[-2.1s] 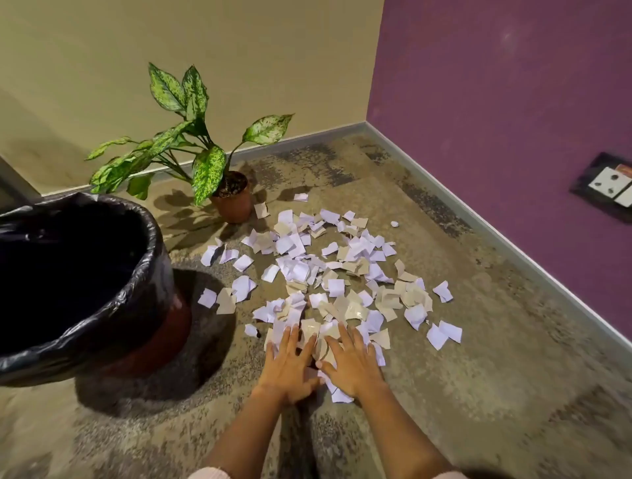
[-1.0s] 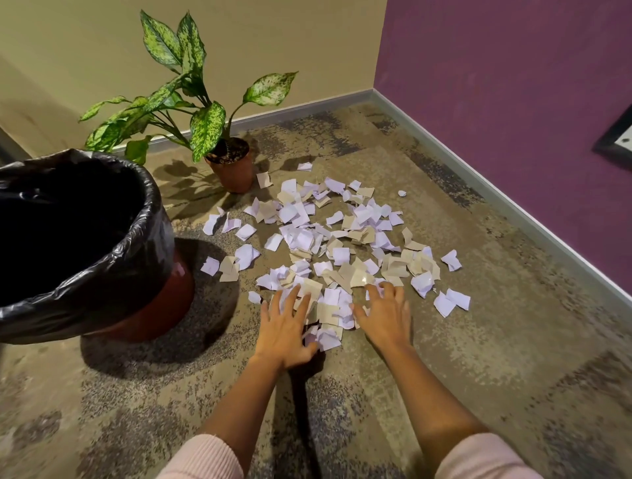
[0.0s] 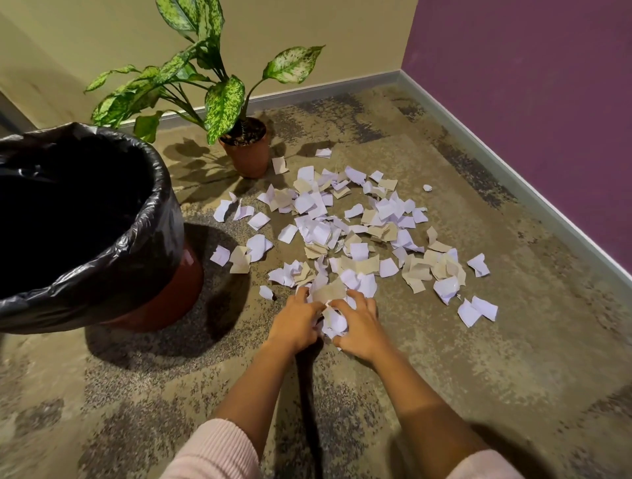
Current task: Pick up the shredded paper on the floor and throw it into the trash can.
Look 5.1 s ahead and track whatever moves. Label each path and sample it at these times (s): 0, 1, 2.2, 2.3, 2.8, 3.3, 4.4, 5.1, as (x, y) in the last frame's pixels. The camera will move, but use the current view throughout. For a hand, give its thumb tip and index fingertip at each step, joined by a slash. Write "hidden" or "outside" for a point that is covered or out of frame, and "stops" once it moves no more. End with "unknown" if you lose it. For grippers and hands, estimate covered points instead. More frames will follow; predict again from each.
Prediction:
handful of white and tan paper scraps: (331, 304) (284, 211) (65, 233) (73, 267) stops
left hand: (319, 326)/(322, 308) (259, 231)/(266, 211) (56, 238)/(54, 217) (54, 237)/(53, 215) (60, 197)/(25, 144) (203, 163)/(184, 105) (305, 320)/(281, 261) (319, 290)/(324, 260)
right hand: (335, 339)/(331, 305) (303, 226)/(314, 206) (74, 212)/(87, 179) (68, 214)/(86, 180) (62, 192)/(61, 143) (207, 165)/(205, 133) (347, 318)/(359, 257) (326, 308)/(323, 267)

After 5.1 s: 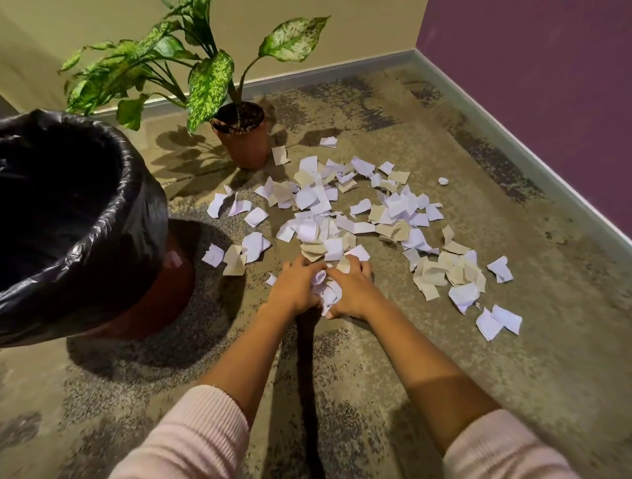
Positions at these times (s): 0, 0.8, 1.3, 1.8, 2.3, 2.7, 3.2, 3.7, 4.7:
handful of white and tan paper scraps: (328, 286) (322, 268) (300, 236) (174, 124) outside outside (10, 280) stops
left hand: (320, 295)/(326, 262) (290, 286)/(300, 265) (255, 246)/(261, 234) (156, 150)/(158, 107) outside outside (4, 217)/outside (117, 139)/(110, 88) (307, 321)/(291, 265)
right hand: (328, 316)/(325, 270) (351, 272)/(338, 268) (345, 238)/(327, 230) (248, 131)/(226, 117) (53, 125)/(16, 115) (31, 212)/(34, 170) (54, 187)/(39, 156) (162, 137)/(147, 109) (347, 320)/(363, 278)

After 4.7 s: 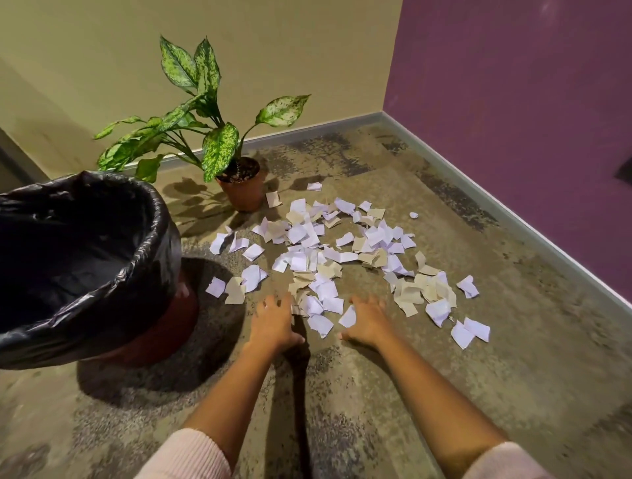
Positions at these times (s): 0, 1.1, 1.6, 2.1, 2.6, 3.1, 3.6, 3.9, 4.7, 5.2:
handful of white and tan paper scraps: (314, 272) (313, 279) (311, 289) (311, 299) (305, 263) (260, 203) (94, 145) (30, 182) (85, 294) hidden
left hand: (303, 339)/(286, 290) (307, 305)/(307, 255) (298, 297)/(299, 293) (283, 301)/(289, 300) (270, 270)/(277, 266) (236, 212)/(245, 208) (53, 182)/(66, 157) (7, 219)/(23, 208) (47, 217)/(17, 205) (149, 174)/(133, 151)
right hand: (337, 336)/(350, 299) (326, 303)/(312, 257) (327, 299)/(314, 286) (336, 306)/(331, 305) (334, 269)/(340, 252) (287, 212)/(291, 197) (145, 164)/(155, 145) (70, 196)/(85, 173) (65, 207)/(82, 199) (177, 177)/(175, 166)

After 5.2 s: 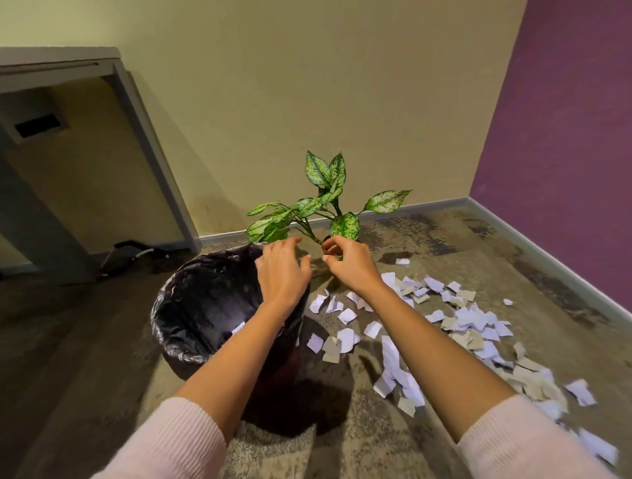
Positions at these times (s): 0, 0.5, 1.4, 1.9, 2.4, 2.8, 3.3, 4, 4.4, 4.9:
handful of white and tan paper scraps: hidden (544, 387) (544, 387) (539, 387) (528, 376) (504, 364) (490, 378) (490, 354) (448, 323) (376, 272)
left hand: (311, 255)/(301, 238) (391, 322)/(387, 301) (471, 417)/(465, 385) (499, 410)/(483, 355) (490, 381)/(477, 314) (471, 367)/(482, 342) (465, 366)/(474, 362) (450, 344)/(460, 333) (412, 319)/(420, 308) (354, 275)/(360, 260)
right hand: (327, 258)/(326, 250) (417, 320)/(415, 303) (547, 418)/(566, 401) (545, 407)/(558, 392) (538, 370)/(563, 367) (487, 386)/(503, 351) (497, 402)/(493, 373) (498, 375)/(508, 348) (455, 341)/(464, 314) (379, 287)/(388, 263)

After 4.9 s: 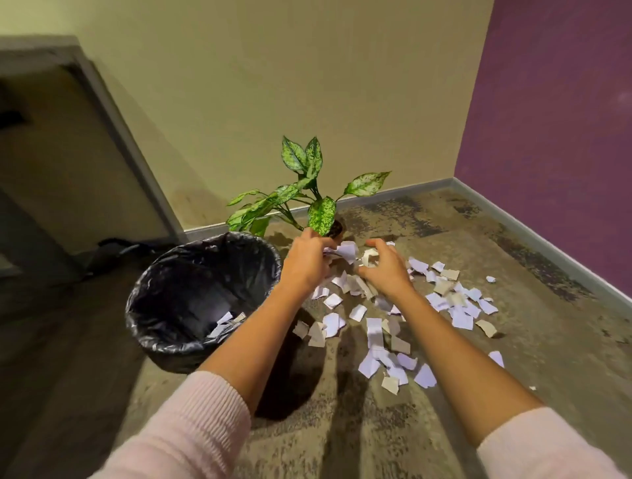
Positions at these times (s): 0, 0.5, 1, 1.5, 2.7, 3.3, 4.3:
handful of white and tan paper scraps: (352, 254) (259, 226) (214, 262) (231, 316) (231, 316) hidden hidden
handful of white and tan paper scraps: hidden hidden hidden hidden hidden (402, 363) (467, 363)
left hand: (329, 258)/(335, 243) (235, 239)/(238, 224) (194, 275)/(200, 262) (216, 288)/(210, 269) (364, 291)/(360, 262) (391, 376)/(383, 343) (457, 382)/(457, 327)
right hand: (355, 269)/(364, 245) (256, 237)/(263, 213) (211, 274)/(218, 246) (213, 286)/(225, 252) (380, 285)/(388, 257) (431, 370)/(437, 338) (473, 388)/(498, 350)

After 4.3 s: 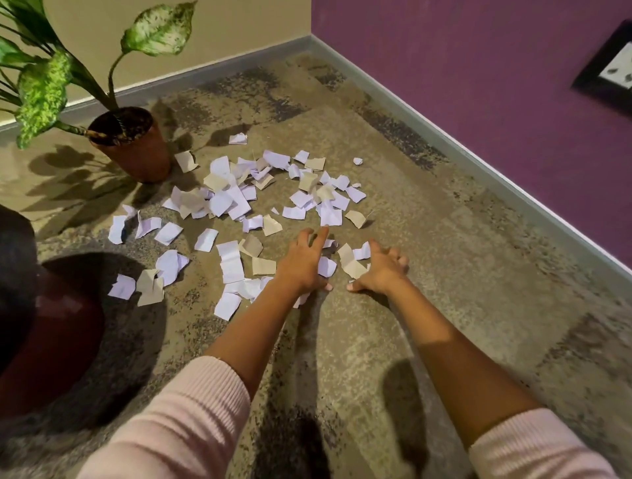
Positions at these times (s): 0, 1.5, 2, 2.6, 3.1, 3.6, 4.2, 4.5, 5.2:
handful of white and tan paper scraps: (338, 265) (280, 287) (256, 282) (247, 275) (251, 284) (254, 304) (213, 266) (83, 206) outside
left hand: (330, 288)/(324, 227) (272, 323)/(251, 258) (243, 307)/(237, 256) (239, 311)/(234, 236) (239, 299)/(239, 270) (213, 307)/(220, 306) (150, 278)/(167, 268) (39, 220)/(52, 208) outside
right hand: (346, 289)/(368, 240) (296, 307)/(316, 251) (270, 310)/(261, 250) (264, 309)/(243, 248) (259, 302)/(250, 274) (287, 304)/(271, 296) (256, 261)/(234, 257) (144, 202)/(97, 205) outside

